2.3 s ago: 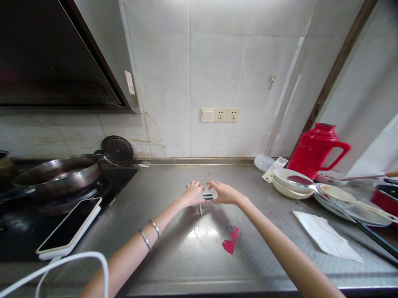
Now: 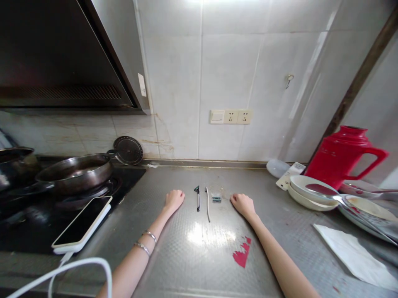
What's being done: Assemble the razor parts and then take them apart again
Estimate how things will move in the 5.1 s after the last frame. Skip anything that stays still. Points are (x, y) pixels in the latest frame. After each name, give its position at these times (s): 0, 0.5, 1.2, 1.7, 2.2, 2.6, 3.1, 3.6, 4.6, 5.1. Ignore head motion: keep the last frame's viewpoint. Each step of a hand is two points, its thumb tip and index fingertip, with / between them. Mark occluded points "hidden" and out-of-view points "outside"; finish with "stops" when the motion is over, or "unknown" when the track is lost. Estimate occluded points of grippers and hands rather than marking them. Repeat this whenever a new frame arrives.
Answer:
black and silver razor handle: (198, 199) (198, 199) (197, 197) (191, 195) (191, 195) (191, 196) (189, 194) (196, 192) (200, 192) (199, 192)
small dark razor cartridge: (197, 190) (197, 190) (198, 183) (194, 183) (193, 184) (221, 180) stops
white toothbrush: (208, 204) (208, 204) (208, 204) (208, 204) (208, 204) (208, 204) (208, 204) (206, 204) (218, 186) (219, 188)
left hand: (183, 193)/(181, 198) (187, 190)/(186, 196) (200, 189)/(198, 193) (192, 183)/(195, 190) (192, 184)/(194, 194) (193, 185)/(193, 194) (190, 186)/(194, 191) (200, 186)/(198, 189) (207, 194)/(207, 192) (205, 194)/(206, 192)
right hand: (233, 197)/(235, 203) (232, 196)/(234, 202) (233, 196)/(235, 203) (233, 196)/(235, 203) (233, 196)/(235, 202) (233, 197)/(235, 203) (233, 196)/(235, 203) (208, 200)/(212, 203) (227, 191)/(219, 184) (227, 193)/(219, 185)

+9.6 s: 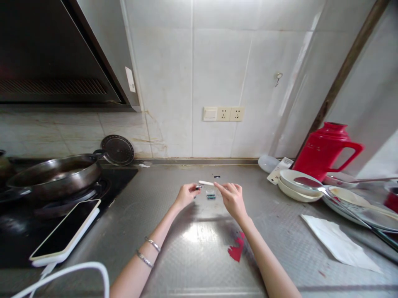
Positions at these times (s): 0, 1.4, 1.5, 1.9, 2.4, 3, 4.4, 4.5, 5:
white toothbrush: (217, 185) (218, 185) (219, 185) (214, 191) (211, 200) (212, 196) (206, 204) (209, 202) (217, 202)
left hand: (201, 192)/(201, 191) (202, 189)/(201, 188) (202, 188)/(201, 187) (199, 187)/(199, 189) (194, 185)/(197, 188) (195, 185)/(198, 187) (202, 190)/(201, 190) (203, 190)/(201, 190) (199, 187)/(202, 189)
right hand: (223, 191)/(214, 183) (218, 190)/(216, 182) (218, 188)/(217, 180) (214, 191)/(212, 183) (210, 200)/(208, 192) (210, 198)/(209, 190) (204, 203)/(206, 194) (206, 202)/(207, 193) (216, 202)/(219, 191)

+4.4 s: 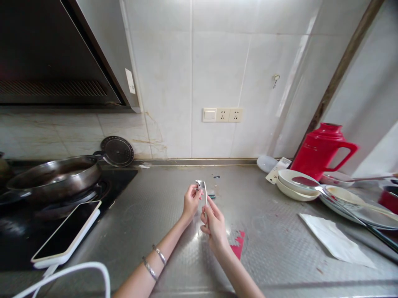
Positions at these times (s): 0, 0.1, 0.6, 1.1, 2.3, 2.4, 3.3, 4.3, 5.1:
black and silver razor handle: (197, 189) (198, 189) (197, 189) (197, 191) (200, 198) (200, 198) (196, 193) stops
white toothbrush: (206, 204) (209, 202) (217, 202) (224, 189) (215, 189) (216, 190) (225, 191) (215, 184) (214, 185)
right hand: (205, 203)/(206, 194) (206, 202)/(207, 193) (216, 202)/(219, 191) (226, 195)/(224, 185) (220, 195)/(213, 186) (221, 197)/(214, 187) (226, 196)/(222, 186) (222, 189)/(210, 182) (222, 189)/(211, 183)

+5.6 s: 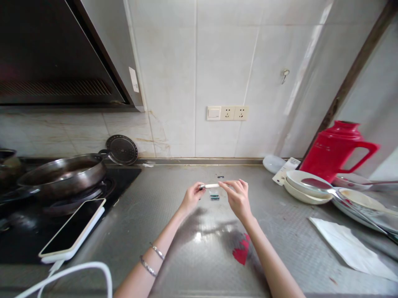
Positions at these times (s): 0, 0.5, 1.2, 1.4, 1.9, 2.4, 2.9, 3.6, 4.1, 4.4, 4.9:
black and silver razor handle: (200, 190) (200, 193) (204, 196) (202, 195) (203, 195) (202, 196) (202, 196) (203, 196) (200, 198) stops
white toothbrush: (223, 185) (219, 190) (213, 198) (208, 207) (209, 199) (210, 203) (209, 207) (212, 208) (224, 183) (212, 188) (214, 188)
right hand: (228, 189)/(217, 183) (220, 195)/(216, 185) (212, 206)/(211, 192) (209, 211)/(209, 196) (208, 208)/(208, 193) (210, 209)/(210, 193) (209, 212)/(210, 197) (212, 214)/(213, 200) (222, 183)/(219, 180) (209, 185)/(208, 186) (211, 186)/(210, 187)

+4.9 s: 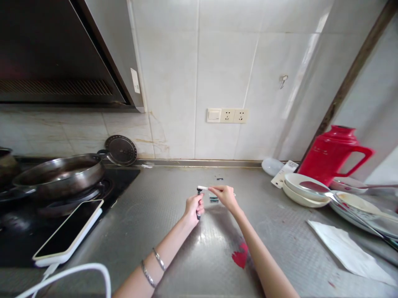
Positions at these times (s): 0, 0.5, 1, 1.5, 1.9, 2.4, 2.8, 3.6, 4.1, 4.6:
black and silver razor handle: (199, 203) (199, 203) (200, 203) (202, 205) (202, 205) (200, 203) (200, 203) (196, 198) (197, 195) (196, 195)
white toothbrush: (214, 190) (219, 190) (219, 191) (216, 192) (215, 192) (217, 190) (217, 190) (226, 191) (211, 213) (209, 213)
left hand: (204, 193)/(204, 195) (206, 193)/(205, 196) (206, 193)/(205, 195) (207, 194)/(206, 196) (208, 193)/(207, 195) (207, 193)/(206, 194) (208, 193)/(206, 194) (203, 188)/(203, 188) (201, 187)/(203, 185) (202, 187)/(203, 185)
right hand: (210, 188)/(209, 190) (213, 189)/(212, 190) (215, 188)/(213, 189) (214, 189)/(212, 190) (213, 188)/(211, 189) (215, 189)/(213, 189) (214, 188)/(212, 189) (223, 186)/(221, 191) (209, 203)/(211, 209) (207, 201)/(210, 206)

